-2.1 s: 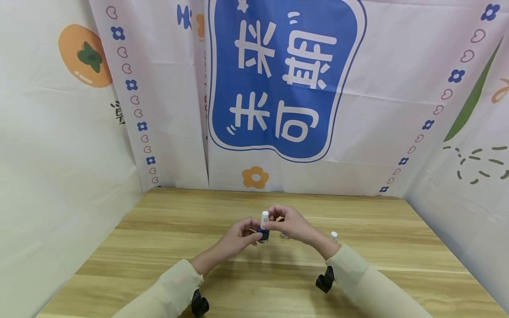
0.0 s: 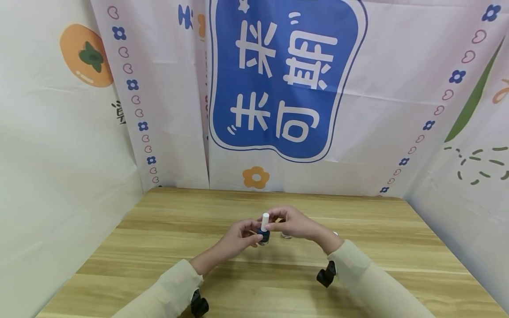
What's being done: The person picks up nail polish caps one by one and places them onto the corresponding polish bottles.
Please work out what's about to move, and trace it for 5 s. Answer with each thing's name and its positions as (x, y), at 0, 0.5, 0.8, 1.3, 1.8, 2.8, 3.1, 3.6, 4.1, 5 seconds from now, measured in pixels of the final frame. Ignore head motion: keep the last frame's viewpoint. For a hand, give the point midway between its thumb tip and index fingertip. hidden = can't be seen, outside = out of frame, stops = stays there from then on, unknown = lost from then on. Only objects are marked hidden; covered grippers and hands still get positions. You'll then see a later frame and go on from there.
dark blue nail polish bottle: (263, 236) (263, 235) (263, 235) (262, 236) (259, 233) (244, 221) (240, 219) (236, 217) stops
white nail polish brush cap: (265, 222) (264, 221) (264, 221) (263, 222) (261, 219) (245, 209) (241, 208) (238, 206) stops
left hand: (257, 232) (256, 231) (256, 231) (255, 232) (253, 229) (238, 218) (235, 217) (230, 215) stops
right hand: (256, 224) (255, 223) (256, 225) (255, 225) (252, 222) (238, 211) (234, 210) (230, 208) stops

